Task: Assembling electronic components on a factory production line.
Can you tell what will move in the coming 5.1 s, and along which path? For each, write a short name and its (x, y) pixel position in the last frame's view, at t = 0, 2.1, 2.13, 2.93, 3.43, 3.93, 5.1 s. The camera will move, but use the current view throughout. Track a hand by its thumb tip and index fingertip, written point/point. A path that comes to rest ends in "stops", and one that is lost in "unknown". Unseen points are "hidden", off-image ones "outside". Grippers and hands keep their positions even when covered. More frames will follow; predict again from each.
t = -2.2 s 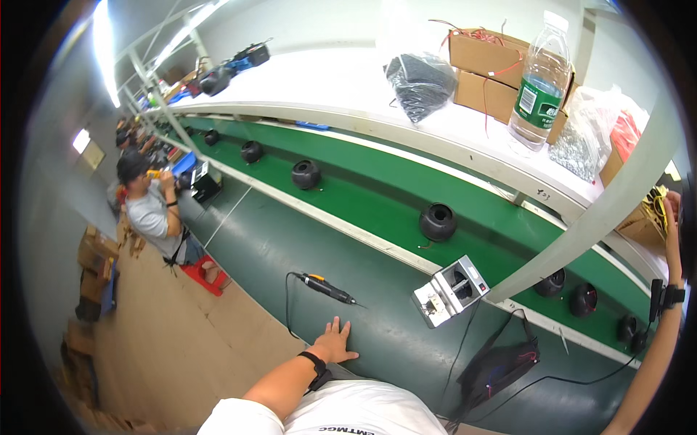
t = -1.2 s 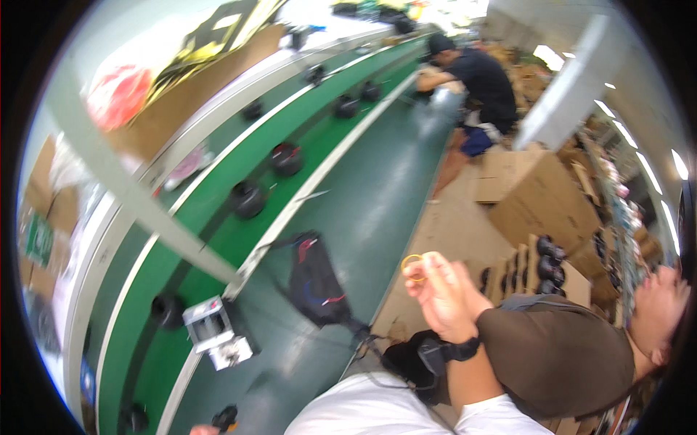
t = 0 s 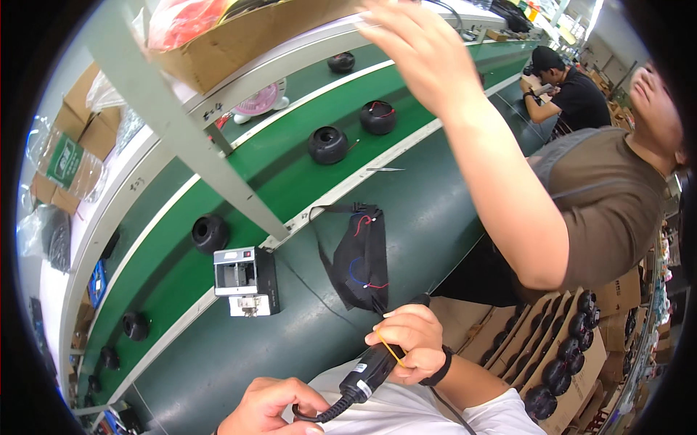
black and orange electric screwdriver: (377, 365) (395, 400) (391, 402) (375, 430) (377, 409) (393, 361) (371, 349)
single yellow rubber band: (390, 350) (411, 365) (408, 365) hidden hidden (389, 305) (371, 313)
left hand: (326, 430)/(319, 407) (292, 369)/(305, 371) (289, 363)/(303, 363) (269, 383)/(290, 391) (302, 381)/(315, 399) (361, 371)/(347, 393) (343, 343)/(353, 353)
right hand: (379, 362)/(403, 355) (404, 366)/(404, 365) (405, 373)/(408, 370) (385, 389)/(380, 386) (358, 361)/(346, 374) (398, 311)/(394, 314) (384, 311)/(382, 313)

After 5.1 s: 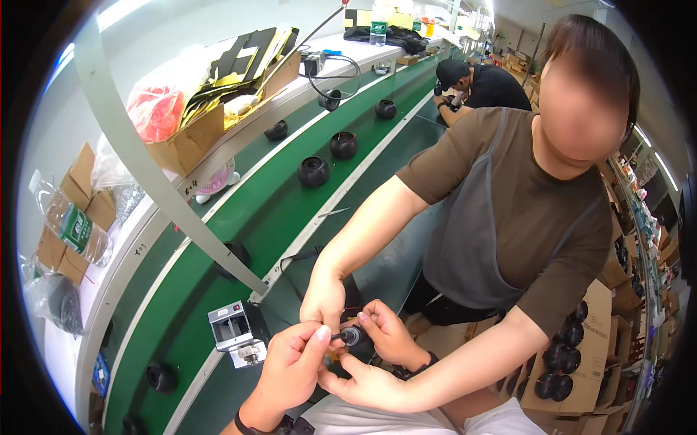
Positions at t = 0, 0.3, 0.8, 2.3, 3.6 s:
black and orange electric screwdriver: (356, 344) (359, 344) (381, 333) (357, 325) hidden
left hand: (326, 332)/(339, 344) (326, 325)/(337, 342) (369, 331)/(374, 324) (345, 336)/(339, 328) (224, 138)/(193, 105)
right hand: (360, 315)/(360, 319) (365, 319)/(366, 324) (382, 324)/(375, 305) (364, 363)/(366, 353) (433, 323)/(436, 321)

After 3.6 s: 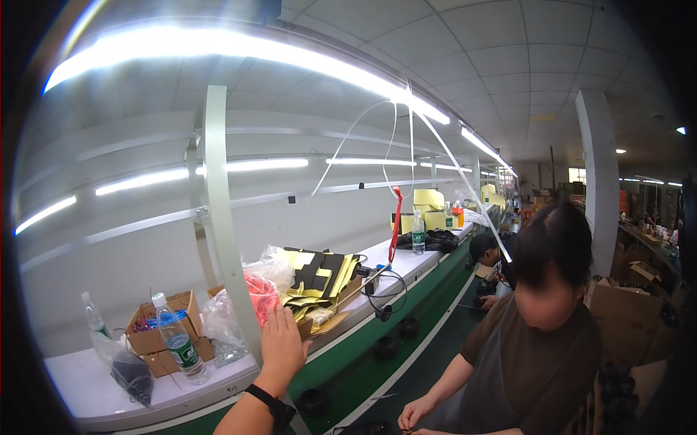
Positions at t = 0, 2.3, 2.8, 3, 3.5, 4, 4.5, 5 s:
long metal spring with red strap: (357, 291) (368, 293) (354, 283) (348, 289) (302, 324) (298, 317) (332, 302) (412, 356)
right hand: outside (411, 78)/(395, 81) (434, 432)/outside outside (319, 32)/(282, 69) (313, 105)/(297, 119) (331, 319)/(334, 313) (404, 370)/(397, 370)

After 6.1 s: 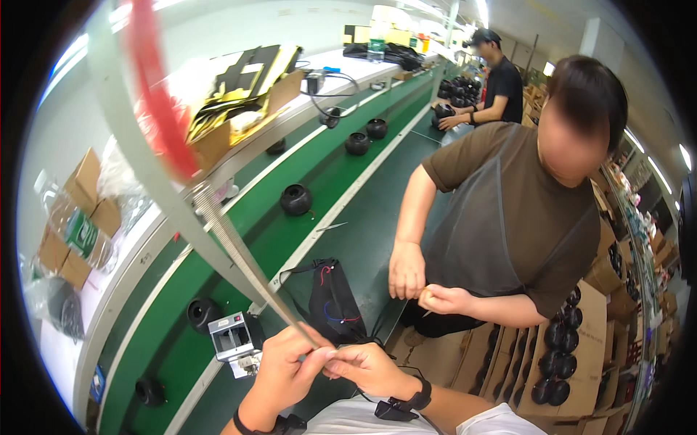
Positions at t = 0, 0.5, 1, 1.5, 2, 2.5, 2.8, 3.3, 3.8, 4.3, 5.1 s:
black and orange electric screwdriver: hidden hidden hidden hidden hidden (412, 307) (412, 307) (412, 307) (383, 333) (349, 362) (323, 386)
bunch of yellow rubber bands: hidden (427, 283) (427, 283) (427, 283) (427, 283) (427, 283) (427, 283) (427, 283) (427, 283) (427, 283) (347, 378)
long metal spring with red strap: (248, 266) (196, 396) (181, 340) (179, 284) (177, 300) (178, 385) (204, 287) (210, 285) (195, 255) (189, 251) (177, 274)
left hand: (332, 351)/(331, 351) (350, 351)/(343, 344) (353, 341)/(349, 333) (349, 358)/(350, 345) (356, 371)/(354, 362) (354, 371)/(352, 363) (352, 370)/(344, 366) (359, 388)/(363, 369) (337, 376)/(329, 376) (340, 363)/(332, 354) (329, 378)/(325, 370)
right hand: (331, 364)/(318, 364) (342, 355)/(340, 354) (368, 353)/(366, 339) (366, 367)/(370, 361) (363, 376)/(367, 346) (360, 372)/(341, 355) (359, 373)/(342, 362) (379, 388)/(385, 373) (410, 328)/(418, 327) (393, 370)/(399, 369) (340, 377)/(344, 376)

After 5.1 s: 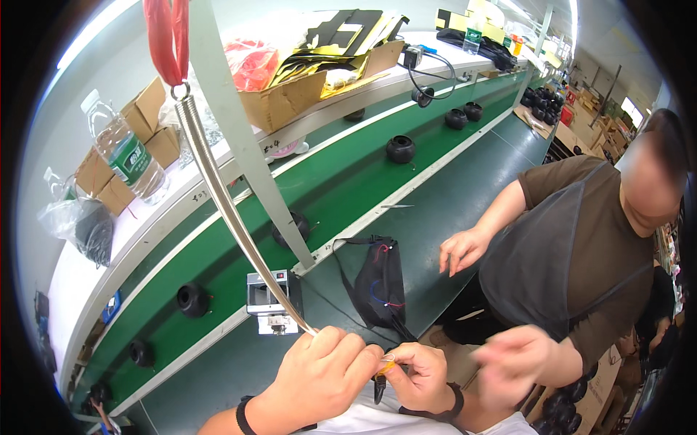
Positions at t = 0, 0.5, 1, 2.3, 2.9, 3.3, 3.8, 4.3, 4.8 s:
black and orange electric screwdriver: (380, 378) (370, 363) (372, 365) (375, 374) (374, 370) (367, 361) (359, 357) (342, 355) (335, 359)
bunch of yellow rubber bands: (387, 366) (382, 366) (392, 383) (383, 385) (383, 381) (388, 371) (403, 377) (408, 378) (413, 377)
long metal spring with red strap: (234, 217) (208, 233) (245, 220) (210, 244) (203, 228) (214, 242) (213, 256) (285, 251) (374, 234)
left hand: (371, 364)/(371, 355) (356, 370)/(359, 359) (361, 382)/(362, 379) (365, 404)/(364, 404) (361, 392)/(360, 387) (363, 390)/(361, 383) (377, 395)/(377, 387) (375, 397)/(372, 392) (389, 403)/(381, 402)
right hand: (381, 364)/(385, 364) (380, 368)/(384, 364) (389, 382)/(391, 376) (382, 383)/(381, 384) (384, 381)/(386, 380) (391, 371)/(389, 368) (401, 373)/(400, 370) (402, 376)/(404, 371) (401, 377)/(406, 371)

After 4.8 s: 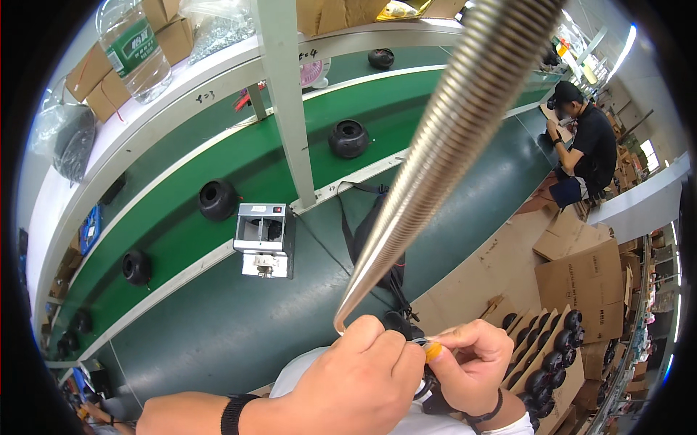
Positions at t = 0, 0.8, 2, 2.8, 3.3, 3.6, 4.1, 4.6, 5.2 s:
black and orange electric screwdriver: (401, 328) (401, 319) (370, 325) (368, 323) (382, 334) (403, 405) (402, 363) (396, 337) (352, 379)
bunch of yellow rubber bands: (433, 351) (421, 327) (385, 343) (382, 354) (395, 366) (404, 381) (410, 400) (396, 374) (358, 362)
long metal spring with red strap: (430, 174) (482, 161) (187, 238) (179, 159) (256, 143) (288, 154) (324, 175) (272, 150) (230, 135)
left hand: (411, 381)/(405, 380) (395, 356)/(394, 353) (360, 357)/(369, 353) (372, 364)/(369, 377) (387, 376)/(382, 385) (397, 389)/(387, 400) (409, 403)/(392, 417) (376, 385)/(364, 398) (351, 368)/(344, 359)
right hand: (425, 350)/(430, 344) (423, 330)/(420, 327) (386, 343)/(388, 355) (392, 363)/(381, 349) (390, 389)/(383, 367) (404, 392)/(395, 379) (411, 409)/(397, 396) (397, 374)/(399, 370) (361, 366)/(355, 358)

